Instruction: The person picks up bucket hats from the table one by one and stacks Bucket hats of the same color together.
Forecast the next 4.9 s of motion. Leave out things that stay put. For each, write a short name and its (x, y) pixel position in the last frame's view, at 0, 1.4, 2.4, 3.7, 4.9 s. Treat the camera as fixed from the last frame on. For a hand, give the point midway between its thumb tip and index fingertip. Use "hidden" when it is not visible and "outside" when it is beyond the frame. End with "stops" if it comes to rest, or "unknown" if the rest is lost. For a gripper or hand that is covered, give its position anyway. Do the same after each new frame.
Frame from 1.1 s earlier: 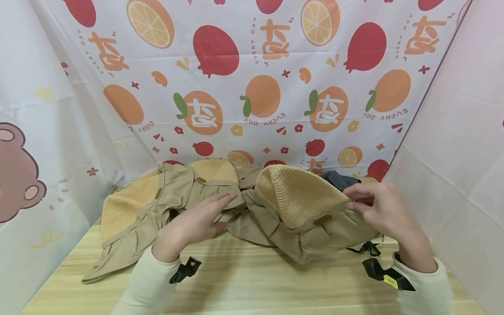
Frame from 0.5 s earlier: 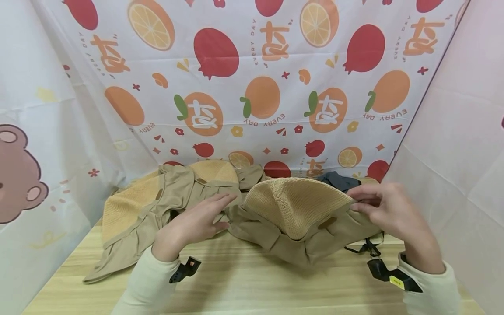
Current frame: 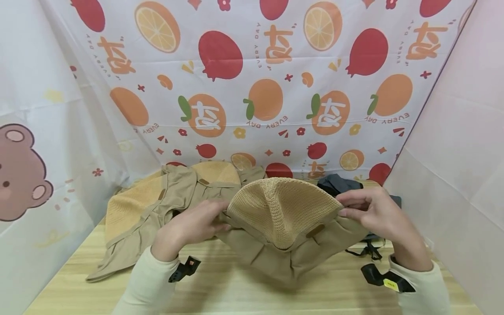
khaki bucket hat with straw crown: (285, 229) (278, 226) (275, 234) (272, 248) (272, 249)
left hand: (222, 222) (205, 222) (205, 219) (207, 233) (217, 240)
right hand: (321, 209) (311, 211) (304, 215) (302, 230) (289, 237)

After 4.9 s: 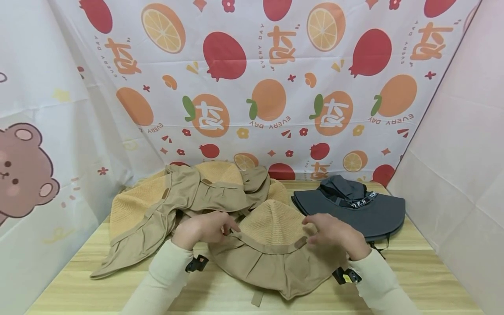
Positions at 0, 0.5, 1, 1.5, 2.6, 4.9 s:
left hand: (220, 238) (220, 244) (221, 244) (220, 242) (198, 222) unknown
right hand: (292, 237) (282, 249) (281, 248) (282, 248) (283, 247) (293, 232)

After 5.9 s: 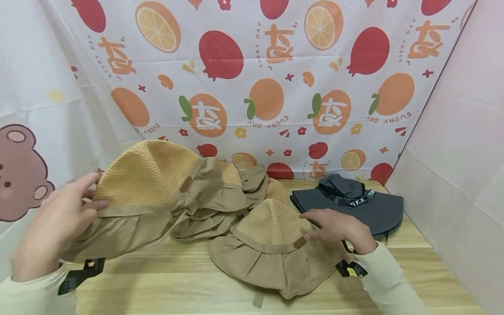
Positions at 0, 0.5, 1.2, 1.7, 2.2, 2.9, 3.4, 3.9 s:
khaki bucket hat with straw crown: (150, 198) (180, 196) (219, 206) (235, 212) (252, 205) (269, 207) (276, 223) (278, 235)
left hand: (94, 195) (119, 194) (159, 197) (178, 197) (194, 205) (209, 206) (216, 221) (212, 230)
right hand: (289, 230) (282, 217) (268, 195) (270, 199) (284, 188) (305, 201) (308, 216) (311, 230)

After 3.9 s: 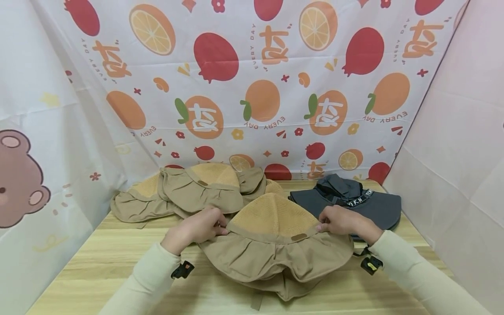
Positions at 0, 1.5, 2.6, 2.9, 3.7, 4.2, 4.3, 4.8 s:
khaki bucket hat with straw crown: (276, 236) (274, 242) (278, 241) (279, 240) (262, 244) stops
left hand: (209, 232) (247, 254) (246, 255) (246, 255) (236, 243) (215, 247) (213, 246) (204, 240)
right hand: (309, 231) (277, 245) (282, 253) (282, 253) (283, 250) (265, 215) (258, 210) (230, 199)

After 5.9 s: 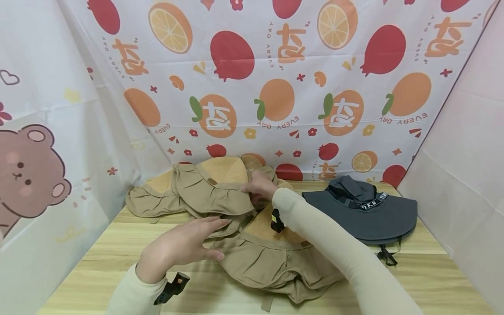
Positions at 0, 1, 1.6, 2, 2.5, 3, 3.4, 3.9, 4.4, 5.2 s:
khaki bucket hat with straw crown: (218, 186) (236, 181) (265, 198) (277, 205) (285, 211) (288, 223) (287, 227) (285, 230) stops
left hand: (214, 241) (205, 228) (206, 200) (217, 193) (216, 210) (222, 220) (224, 225) (225, 232) (225, 234) (248, 219)
right hand: (234, 188) (253, 174) (288, 190) (304, 192) (323, 198) (324, 209) (320, 216) (316, 223) (315, 228) (288, 217)

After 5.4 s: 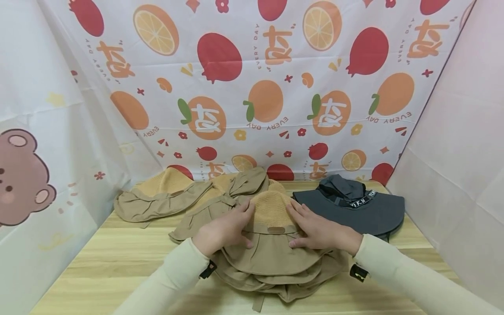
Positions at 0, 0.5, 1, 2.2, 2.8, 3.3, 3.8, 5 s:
left hand: (241, 223) (241, 229) (242, 232) (237, 238) (236, 242) (236, 243) (226, 230) (139, 214)
right hand: (275, 223) (275, 227) (276, 231) (281, 236) (280, 241) (280, 241) unknown

